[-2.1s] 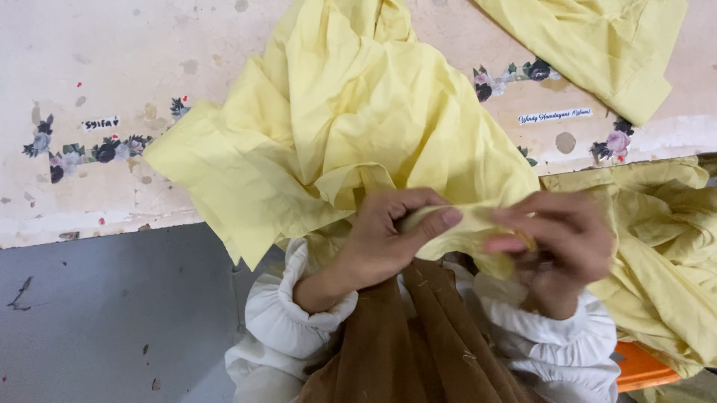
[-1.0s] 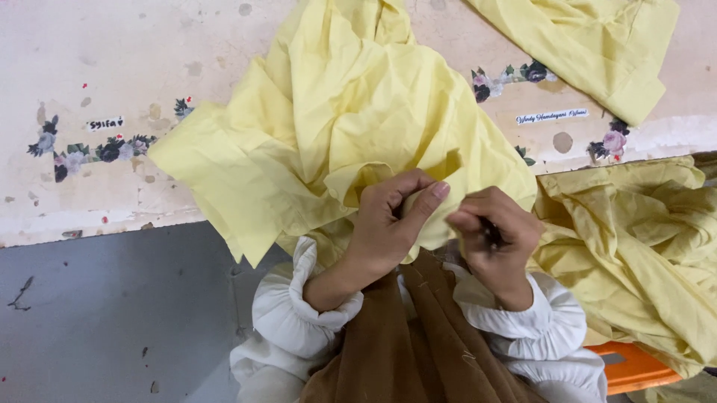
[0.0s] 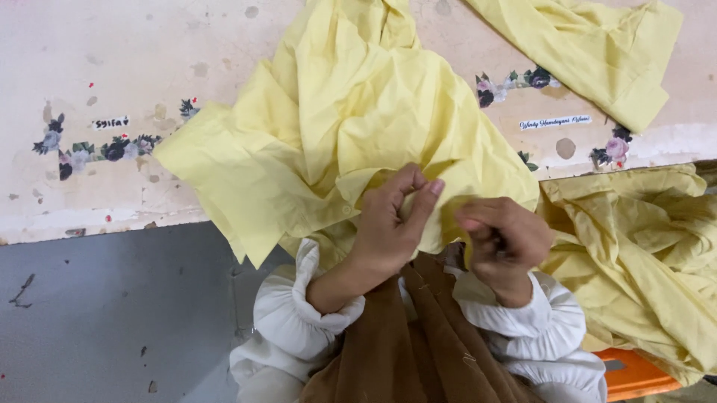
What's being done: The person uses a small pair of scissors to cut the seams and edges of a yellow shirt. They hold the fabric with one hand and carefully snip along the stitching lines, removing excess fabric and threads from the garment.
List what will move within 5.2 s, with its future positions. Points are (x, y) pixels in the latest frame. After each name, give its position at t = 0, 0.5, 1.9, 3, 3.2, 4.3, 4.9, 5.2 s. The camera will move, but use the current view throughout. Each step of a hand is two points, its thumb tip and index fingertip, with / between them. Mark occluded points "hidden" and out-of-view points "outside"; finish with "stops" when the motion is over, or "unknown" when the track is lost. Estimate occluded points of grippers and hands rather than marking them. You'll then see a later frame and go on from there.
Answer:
small dark thread scissors: (500, 242) (470, 242) (536, 239) (462, 234) (483, 240) (620, 260) hidden hidden
yellow shirt: (361, 137) (360, 137) (356, 137) (351, 140) (351, 138) (359, 146) (430, 233) (527, 235)
left hand: (436, 182)/(428, 209) (437, 182)/(431, 208) (381, 231)/(384, 265) (398, 232)/(399, 266) (389, 234)/(397, 264) (367, 209)/(332, 187) (404, 302)/(410, 249) (396, 179)/(388, 128)
right hand: (464, 208)/(455, 217) (447, 193)/(441, 202) (526, 196)/(523, 205) (451, 240)/(459, 224) (470, 236)/(469, 248) (595, 204)/(624, 237) (408, 338)/(407, 290) unknown

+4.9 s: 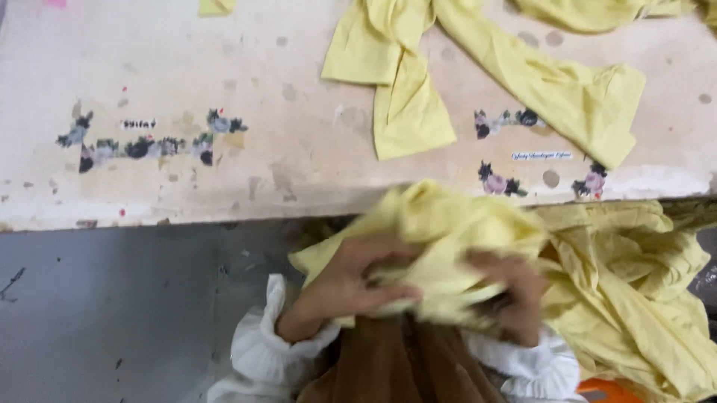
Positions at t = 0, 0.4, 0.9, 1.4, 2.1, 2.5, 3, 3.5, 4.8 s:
small dark thread scissors: hidden hidden hidden outside (314, 273) (443, 179) (457, 284) hidden (545, 282)
yellow shirt: (439, 249) (504, 258) (595, 271) stops
yellow shirt: (394, 56) (394, 56) (394, 56) outside (418, 65) (415, 81) (404, 188) (435, 161) (385, 148)
left hand: (421, 300)/(428, 254) (411, 199)/(406, 157) (414, 76)/(393, 40) (380, 46)/(377, 50) (336, 43)/(332, 17) (373, 163)/(359, 165) (256, 213)/(266, 174) (317, 74)/(314, 67) (446, 241)/(440, 217)

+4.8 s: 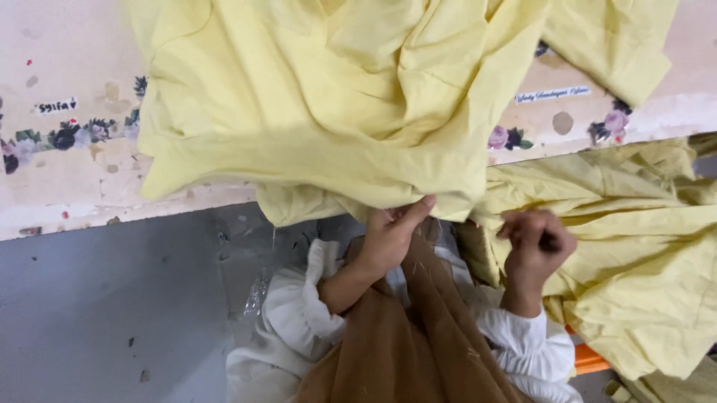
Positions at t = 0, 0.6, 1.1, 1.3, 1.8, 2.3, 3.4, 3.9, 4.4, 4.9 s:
small dark thread scissors: (548, 241) (531, 231) (478, 220) (512, 235) (511, 245) (510, 309) (469, 222) (477, 220) (497, 241) (497, 256)
yellow shirt: (342, 95) (342, 109) (338, 120) (336, 117) (338, 117) (335, 114) (339, 120) (338, 119) (344, 119) (338, 116)
left hand: (432, 199)/(425, 170) (423, 221)/(422, 219) (413, 233)/(412, 214) (419, 232)/(417, 213) (390, 231)/(403, 210) (400, 260)/(408, 244) (408, 270)/(421, 252) (419, 262)/(433, 251) (417, 272)/(431, 251) (422, 235)/(435, 213)
right hand: (522, 206)/(510, 229) (487, 231)/(523, 188) (476, 222)/(488, 214) (511, 231)/(517, 221) (478, 230)/(497, 228) (470, 282)/(463, 274) (464, 217)/(467, 215) (471, 222)/(484, 208) (486, 235)/(506, 220) (476, 273)/(497, 245)

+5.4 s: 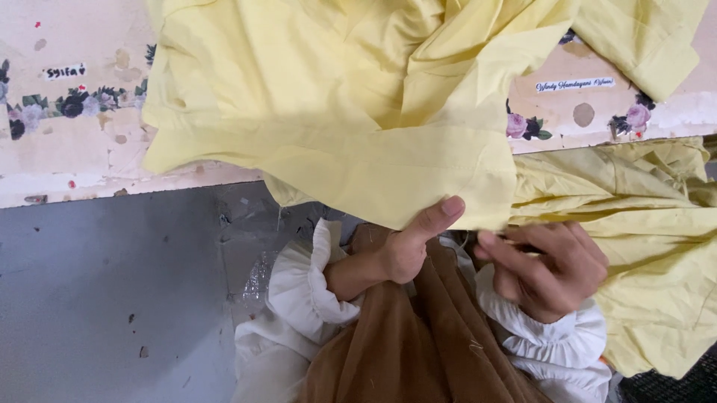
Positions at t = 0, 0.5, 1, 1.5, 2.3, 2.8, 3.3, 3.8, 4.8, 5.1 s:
small dark thread scissors: (510, 245) (491, 223) (492, 185) (471, 244) (392, 223) (405, 258) (391, 214) (438, 265) (440, 220) (456, 237)
yellow shirt: (358, 101) (352, 76) (366, 79) (363, 111) (368, 105) (364, 107) (377, 102) (370, 106) (365, 114) (368, 113)
left hand: (441, 234)/(452, 208) (342, 179)/(354, 179) (362, 202)/(372, 208) (385, 230)/(386, 206) (374, 242)/(363, 206) (387, 255)/(382, 215) (379, 245)/(375, 221) (363, 246)/(371, 212) (318, 234)/(301, 193) (322, 232)/(321, 181)
right hand: (487, 242)/(490, 240) (469, 203)/(470, 209) (452, 146)/(463, 131) (435, 252)/(440, 242) (384, 232)/(391, 214) (373, 227)/(379, 219) (384, 222)/(397, 202) (398, 255)/(410, 237) (435, 225)/(449, 212) (424, 234)/(451, 220)

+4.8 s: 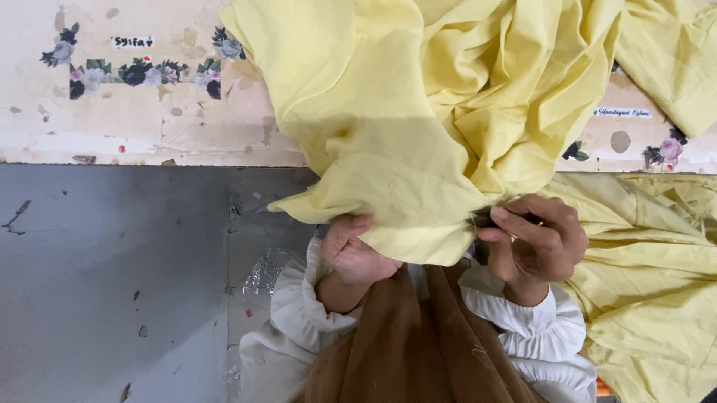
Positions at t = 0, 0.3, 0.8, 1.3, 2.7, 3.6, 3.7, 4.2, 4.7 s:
small dark thread scissors: (488, 218) (505, 235) (488, 216) (515, 235) (507, 179) (454, 250) (466, 243) (448, 216) (442, 223)
yellow shirt: (426, 112) (426, 111) (422, 110) (420, 111) (435, 90) (431, 101) stops
left hand: (363, 222)/(354, 179) (364, 221)/(372, 171) (354, 219)/(360, 162) (364, 224)/(358, 181) (375, 210)/(371, 168) (397, 234)/(429, 217) (394, 232)/(415, 211) (398, 238)/(406, 193) (410, 242)/(415, 196)
right hand: (484, 222)/(498, 211) (474, 229)/(501, 218) (480, 224)/(502, 206) (489, 233)/(509, 227) (487, 154)/(476, 150) (421, 217)/(426, 201) (446, 215)/(428, 209) (437, 223)/(447, 206) (424, 231)/(439, 219)

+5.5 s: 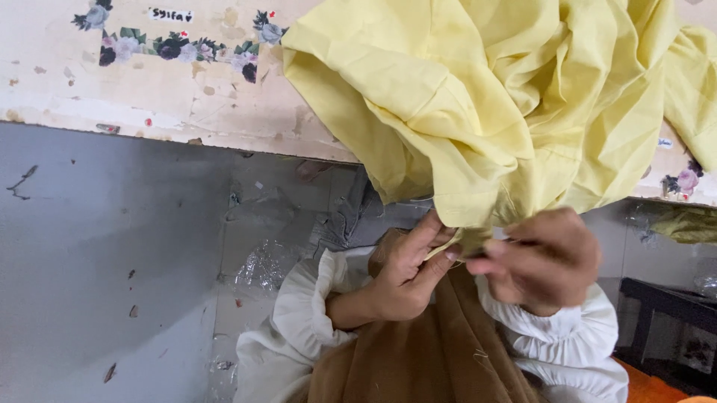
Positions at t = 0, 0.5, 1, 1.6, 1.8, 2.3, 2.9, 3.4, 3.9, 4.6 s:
small dark thread scissors: (499, 244) (496, 252) (481, 233) (494, 235) (477, 235) (482, 257) (604, 251) (663, 116) (554, 180) (574, 192)
yellow shirt: (484, 106) (485, 106) (480, 107) (483, 106) (485, 106) (485, 109) (498, 118) (506, 96) (511, 81) (520, 71)
left hand: (454, 255)/(455, 204) (451, 226)/(451, 242) (436, 227)/(443, 206) (434, 221)/(441, 208) (442, 230)/(445, 197) (455, 229)/(466, 193) (503, 244)/(475, 177) (483, 188)/(475, 187) (492, 185)/(490, 181) (492, 185)/(495, 176)
right hand: (476, 259)/(491, 237) (451, 242)/(459, 214) (460, 236)/(484, 217) (473, 241)/(504, 227) (451, 242)/(475, 224) (440, 279)/(494, 234) (556, 228)/(540, 222) (639, 104)/(632, 109) (523, 152)/(507, 168) (507, 174)/(508, 167)

